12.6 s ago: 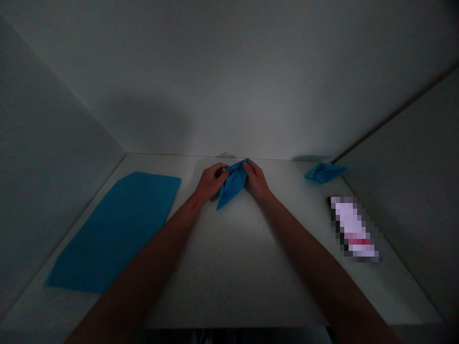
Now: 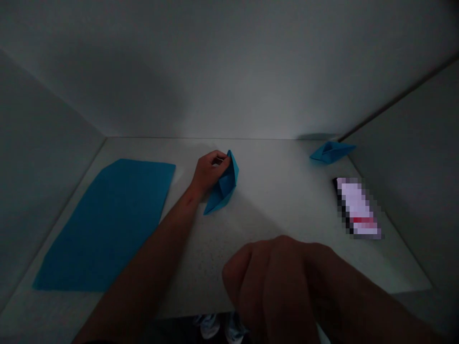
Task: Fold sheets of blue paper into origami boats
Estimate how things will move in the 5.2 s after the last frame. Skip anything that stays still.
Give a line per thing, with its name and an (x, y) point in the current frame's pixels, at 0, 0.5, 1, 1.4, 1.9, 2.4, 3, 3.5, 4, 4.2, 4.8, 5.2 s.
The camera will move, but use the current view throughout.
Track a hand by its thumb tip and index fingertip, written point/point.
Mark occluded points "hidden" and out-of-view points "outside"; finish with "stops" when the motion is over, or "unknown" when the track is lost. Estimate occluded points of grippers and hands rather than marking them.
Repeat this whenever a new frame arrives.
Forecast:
blue origami paper: (224, 184) (223, 185) (224, 185) (224, 187) (234, 185) (244, 170) (244, 168) (245, 166) (234, 167) (232, 168) (248, 176) (244, 168)
left hand: (232, 158)/(227, 162) (232, 157)/(227, 164) (232, 157)/(226, 163) (234, 160)/(228, 164) (223, 157)/(221, 163) (234, 158)/(221, 159) (242, 171)/(232, 169) (233, 162)/(227, 164) (224, 154)/(221, 160) (219, 150)/(219, 158) (234, 169)/(225, 174) (227, 153)/(220, 163)

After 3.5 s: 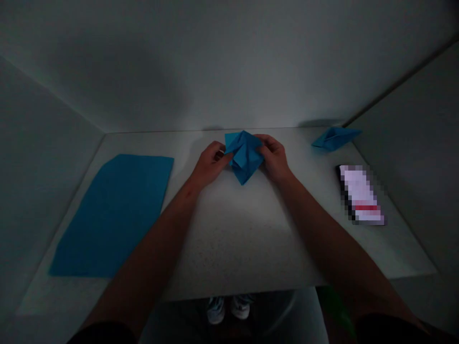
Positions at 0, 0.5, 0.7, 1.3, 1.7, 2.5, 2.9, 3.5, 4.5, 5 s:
blue origami paper: (244, 156) (233, 157) (231, 159) (247, 166) (243, 158) (245, 143) (185, 169) (128, 208) (115, 213) (115, 213)
left hand: (232, 153)/(226, 155) (222, 145)/(219, 151) (217, 141)/(217, 149) (233, 160)/(224, 165) (225, 143)/(218, 155) (209, 132)/(207, 143) (118, 166)/(116, 176) (89, 258)/(61, 269) (310, 164)/(324, 151) (327, 145)/(325, 146)
right hand: (253, 144)/(251, 139) (244, 162)/(240, 144) (244, 162)/(238, 146) (241, 151)/(248, 152) (266, 134)/(266, 145) (289, 128)/(280, 133) (270, 129)/(269, 135) (270, 127)/(266, 137) unknown

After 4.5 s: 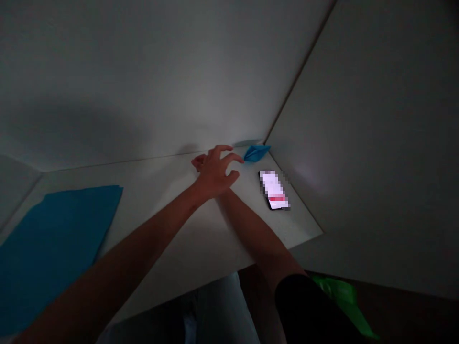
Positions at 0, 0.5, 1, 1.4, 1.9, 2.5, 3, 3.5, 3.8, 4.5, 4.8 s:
blue origami paper: (256, 153) (255, 155) (200, 165) (189, 169) (189, 179) (190, 178) (189, 179) (188, 179) (186, 177) (193, 171) (191, 173)
left hand: (230, 173)/(237, 163) (245, 158)/(246, 159) (181, 182)/(180, 184) (195, 191)/(192, 191) (176, 162)/(177, 163) (178, 163)/(181, 166) (180, 166)/(178, 167) (180, 166)/(178, 168) (166, 161)/(169, 168) (187, 171)/(179, 168) (176, 165)/(175, 167)

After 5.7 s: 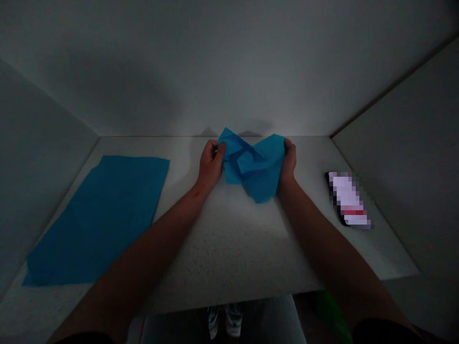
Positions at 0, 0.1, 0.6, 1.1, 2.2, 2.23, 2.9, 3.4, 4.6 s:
blue origami paper: (253, 165) (251, 159) (229, 154) (111, 188) (115, 212) (116, 212) (113, 209) (182, 178) (230, 173)
left hand: (225, 139)/(221, 150) (221, 139)/(218, 149) (192, 134)/(181, 144) (36, 228)/(24, 245) (104, 229)/(94, 215) (112, 225)/(99, 210) (148, 230)/(129, 212) (155, 252)/(163, 246) (202, 158)/(192, 158)
right hand: (286, 137)/(274, 145) (288, 137)/(273, 143) (279, 136)/(271, 142) (270, 132)/(261, 143) (261, 132)/(256, 145) (261, 133)/(256, 145) (260, 135)/(256, 146) (263, 136)/(258, 147) (259, 164)/(265, 148)

